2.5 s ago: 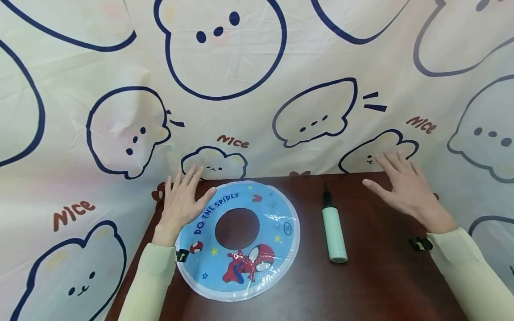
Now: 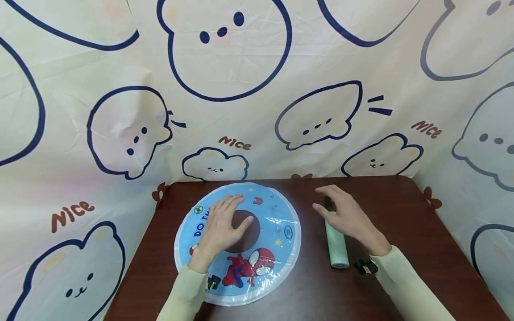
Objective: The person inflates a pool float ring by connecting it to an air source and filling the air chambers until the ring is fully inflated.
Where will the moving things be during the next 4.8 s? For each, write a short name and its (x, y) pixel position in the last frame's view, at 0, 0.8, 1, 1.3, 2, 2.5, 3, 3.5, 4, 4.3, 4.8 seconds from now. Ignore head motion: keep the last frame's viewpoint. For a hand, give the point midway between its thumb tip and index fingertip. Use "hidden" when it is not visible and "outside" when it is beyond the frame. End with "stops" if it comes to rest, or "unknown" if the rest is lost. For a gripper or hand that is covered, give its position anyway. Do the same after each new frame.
left hand: (244, 208) (252, 215) (254, 216) (257, 219) (267, 228) (268, 230) (269, 233) stops
right hand: (310, 199) (289, 211) (284, 214) (280, 219) (276, 223) (273, 226) stops

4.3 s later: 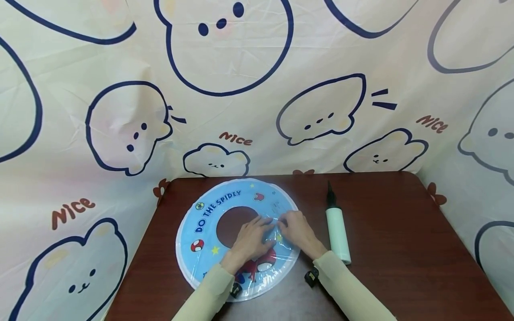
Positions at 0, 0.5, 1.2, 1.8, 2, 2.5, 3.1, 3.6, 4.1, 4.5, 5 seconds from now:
right hand: (272, 223) (272, 223) (274, 222) (274, 220) (274, 220) (277, 219) (279, 218) (282, 215) (286, 210) (295, 208) (311, 210)

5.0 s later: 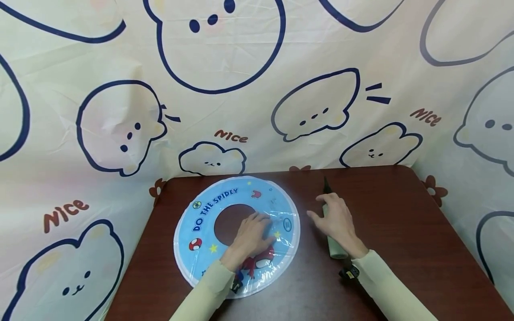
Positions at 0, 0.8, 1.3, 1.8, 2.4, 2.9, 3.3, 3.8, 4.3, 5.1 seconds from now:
mint green hand pump: (334, 226) (334, 225) (338, 225) (348, 227) (352, 229) (349, 227) (342, 232) (335, 231) stops
right hand: (308, 206) (324, 212) (331, 217) (337, 218) (329, 215) (323, 216) (318, 222) (306, 229) (302, 232) (301, 230)

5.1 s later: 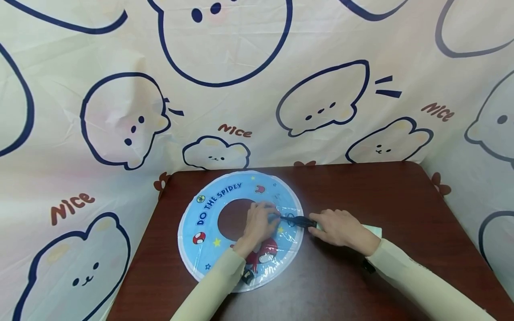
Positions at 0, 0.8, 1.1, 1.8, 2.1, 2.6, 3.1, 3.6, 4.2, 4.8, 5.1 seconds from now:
mint green hand pump: (338, 228) (338, 216) (337, 211) (330, 199) (329, 198) (315, 182) (293, 178) (283, 180) (278, 182) (292, 193) (287, 198)
right hand: (305, 227) (302, 220) (301, 216) (287, 238) (287, 215) (280, 205) (274, 201) (271, 204) (270, 207) (274, 209) (273, 210)

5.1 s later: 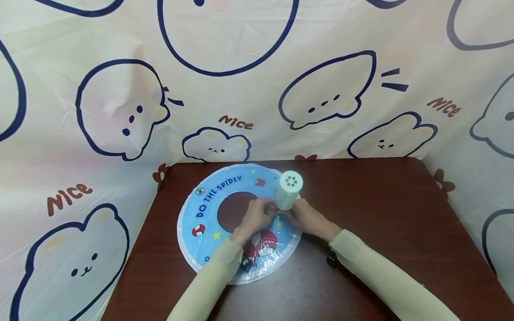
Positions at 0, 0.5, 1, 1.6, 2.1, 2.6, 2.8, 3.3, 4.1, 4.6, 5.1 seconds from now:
mint green hand pump: (288, 193) (288, 189) (314, 199) (338, 211) (343, 219) (344, 226) (344, 226) (346, 231) (345, 226) (357, 229) (371, 234)
left hand: (273, 210) (273, 210) (278, 209) (281, 211) (281, 210) (303, 226) (303, 221) (300, 213) (295, 207) stops
right hand: (273, 204) (272, 203) (280, 207) (334, 207) (361, 218) (357, 226) (360, 225) (356, 230) (350, 226) (362, 231) (380, 235)

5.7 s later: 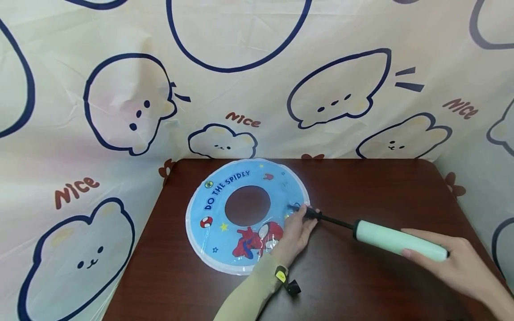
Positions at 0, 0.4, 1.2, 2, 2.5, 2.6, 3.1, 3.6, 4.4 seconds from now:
mint green hand pump: (390, 239) (343, 225) (363, 233) (404, 245) (353, 228) (346, 225) (351, 228) (363, 234) (405, 226)
right hand: (397, 240) (350, 228) (369, 236) (414, 248) (359, 231) (351, 228) (357, 232) (373, 239) (424, 221)

